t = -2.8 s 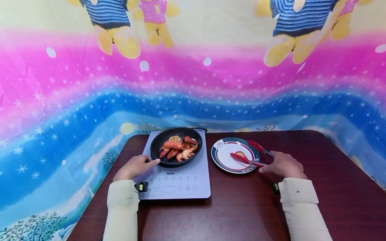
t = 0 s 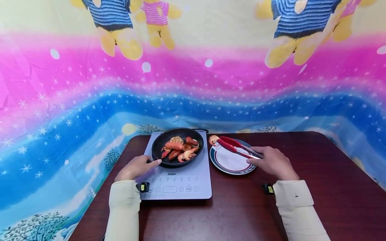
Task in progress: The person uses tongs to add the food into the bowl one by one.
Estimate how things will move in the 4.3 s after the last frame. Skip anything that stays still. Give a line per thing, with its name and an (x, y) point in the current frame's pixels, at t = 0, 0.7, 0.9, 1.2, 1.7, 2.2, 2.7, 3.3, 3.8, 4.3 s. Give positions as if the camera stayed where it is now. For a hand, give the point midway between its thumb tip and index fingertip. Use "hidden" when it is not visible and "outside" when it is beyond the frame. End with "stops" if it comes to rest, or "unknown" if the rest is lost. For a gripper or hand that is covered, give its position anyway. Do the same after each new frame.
red-tipped metal tongs: (239, 149) (218, 153) (217, 153) (214, 156) (206, 157) (205, 158) (205, 158) (214, 152) (237, 148) (245, 160)
small curled shrimp: (213, 140) (191, 147) (190, 149) (187, 153) (179, 155) (179, 155) (178, 158) stops
right hand: (251, 156) (230, 160) (229, 161) (227, 163) (219, 164) (218, 165) (218, 166) (227, 159) (249, 155) (260, 168)

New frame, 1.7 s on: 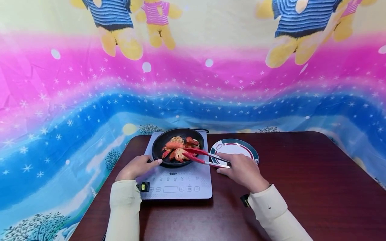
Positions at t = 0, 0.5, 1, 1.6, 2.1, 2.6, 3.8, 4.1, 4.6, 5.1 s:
red-tipped metal tongs: (206, 157) (205, 158) (205, 158) (214, 152) (237, 148) (246, 160) (253, 162) stops
right hand: (220, 164) (219, 165) (219, 165) (228, 159) (249, 155) (260, 168) (269, 174) stops

